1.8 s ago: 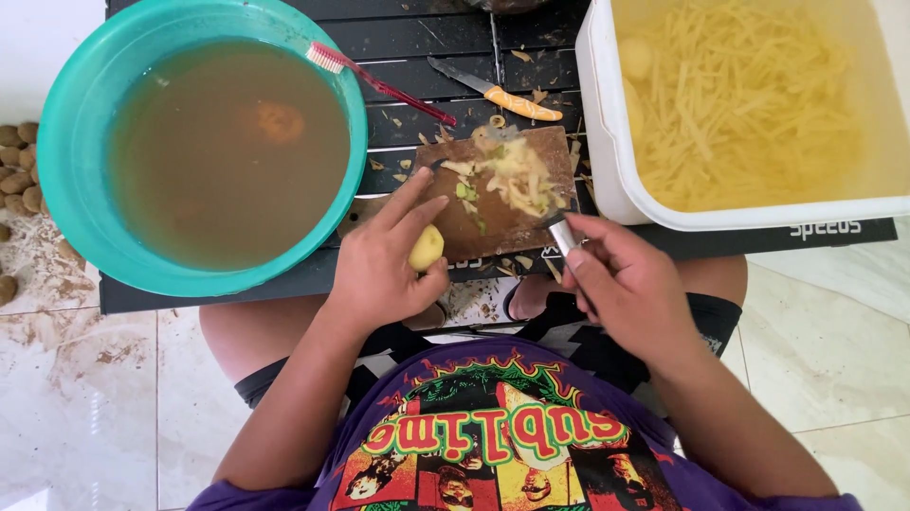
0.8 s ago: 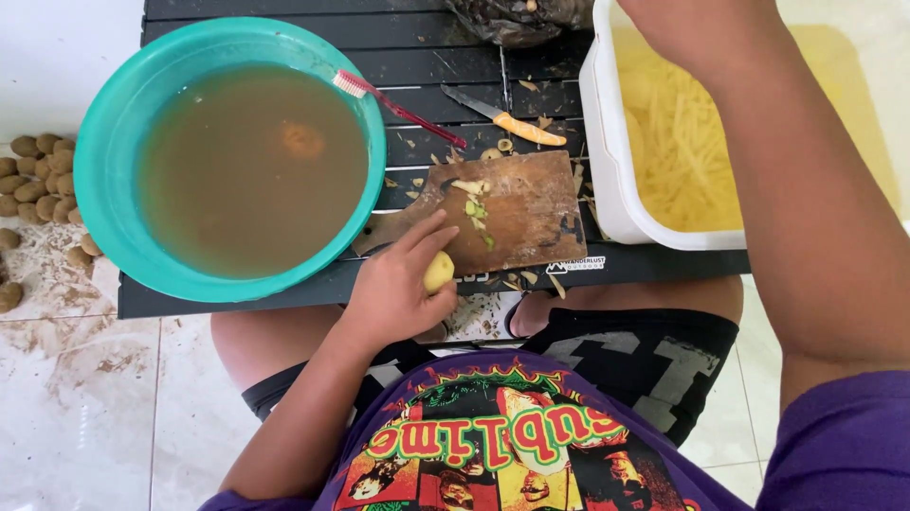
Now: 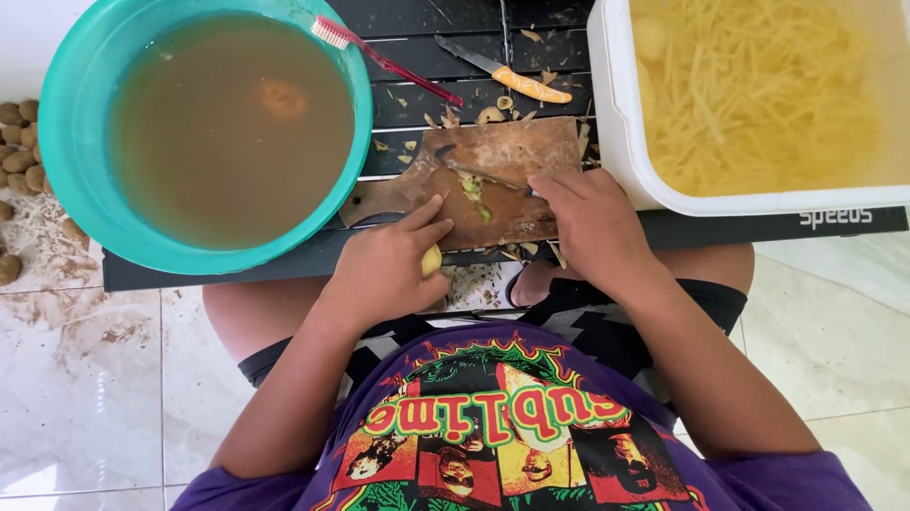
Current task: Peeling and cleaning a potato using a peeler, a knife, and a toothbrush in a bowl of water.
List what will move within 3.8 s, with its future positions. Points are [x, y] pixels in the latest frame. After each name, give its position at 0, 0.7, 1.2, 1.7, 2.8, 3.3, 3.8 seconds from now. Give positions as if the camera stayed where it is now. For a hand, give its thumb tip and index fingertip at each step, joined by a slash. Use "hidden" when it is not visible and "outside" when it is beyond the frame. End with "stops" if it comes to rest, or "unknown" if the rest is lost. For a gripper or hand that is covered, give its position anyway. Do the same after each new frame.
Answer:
peeled yellow potato: [429, 260] [439, 261] [459, 268] [438, 251] [421, 249] [443, 249] [425, 232]
metal peeler: [519, 186] [538, 222] [507, 236] [507, 226] [512, 223] hidden hidden
small bunch of greenish potato scraps: [473, 187] [477, 214] [483, 213] [486, 204] [492, 201] hidden hidden
left hand: [433, 279]/[451, 228] [444, 276]/[457, 226] [459, 284]/[472, 223] [441, 267]/[450, 219] [441, 260]/[449, 211] [464, 261]/[471, 216] [434, 244]/[441, 200]
right hand: [552, 200]/[533, 181] [562, 268]/[558, 233] [523, 280]/[523, 243] [523, 269]/[523, 232] [545, 275]/[536, 235] unknown

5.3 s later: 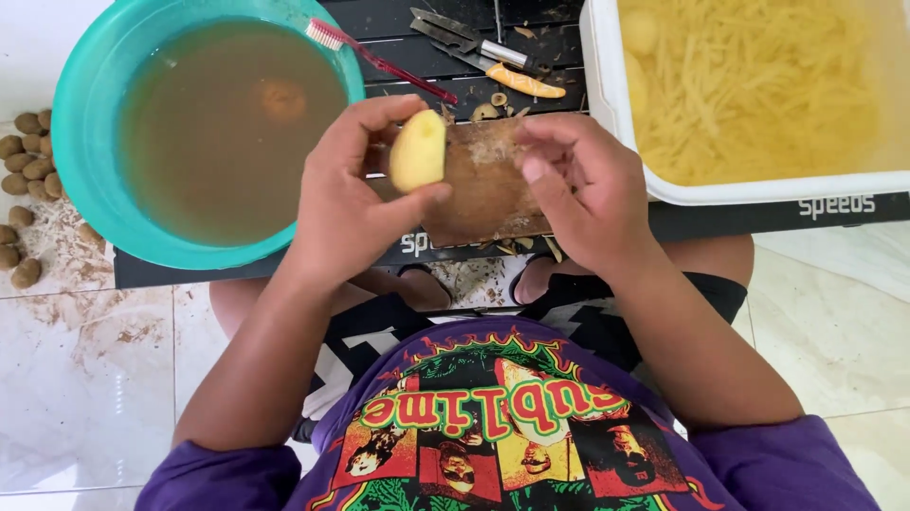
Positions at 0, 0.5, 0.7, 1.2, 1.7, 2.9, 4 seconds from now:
peeled yellow potato: [418, 150] [339, 108] [284, 148] [227, 91] [227, 114] [223, 121] [243, 137]
red toothbrush: [382, 65] [382, 65] [382, 65] [360, 45] [283, 122] [292, 142] [287, 153]
left hand: [441, 186]/[418, 109] [347, 135]/[326, 63] [297, 170]/[288, 128] [196, 75]/[219, 40] [177, 89]/[218, 71] [180, 98]/[220, 76] [188, 93]/[252, 98]
right hand: [531, 160]/[524, 131] [526, 171]/[518, 116] [451, 132]/[441, 91] [397, 66]/[397, 67] [332, 140]/[295, 112] [342, 160]/[302, 135] [339, 167]/[301, 147]

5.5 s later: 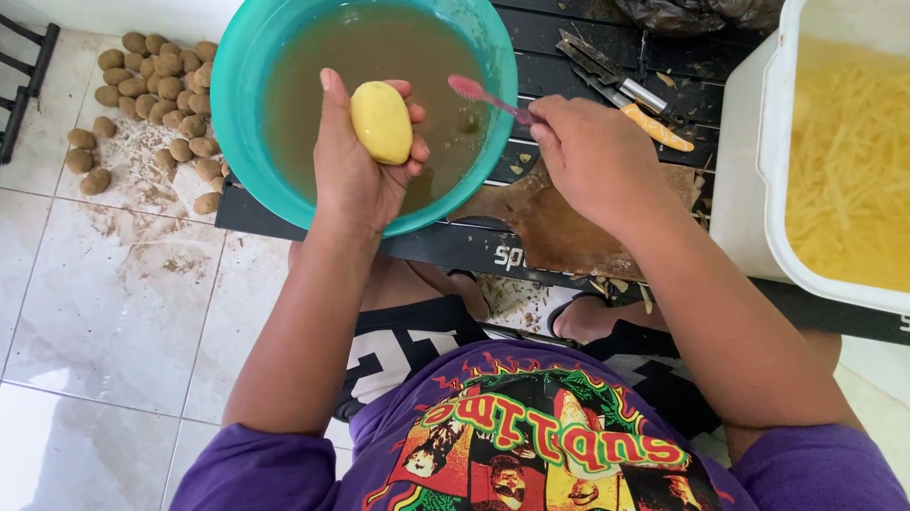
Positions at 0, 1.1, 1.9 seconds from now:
peeled yellow potato: [381, 122] [402, 137] [395, 129]
red toothbrush: [520, 114] [474, 124] [443, 175]
left hand: [322, 77]/[406, 91] [358, 76]/[415, 104] [353, 76]/[414, 97]
right hand: [543, 127]/[536, 122] [498, 142]/[489, 134] [472, 194]/[470, 168]

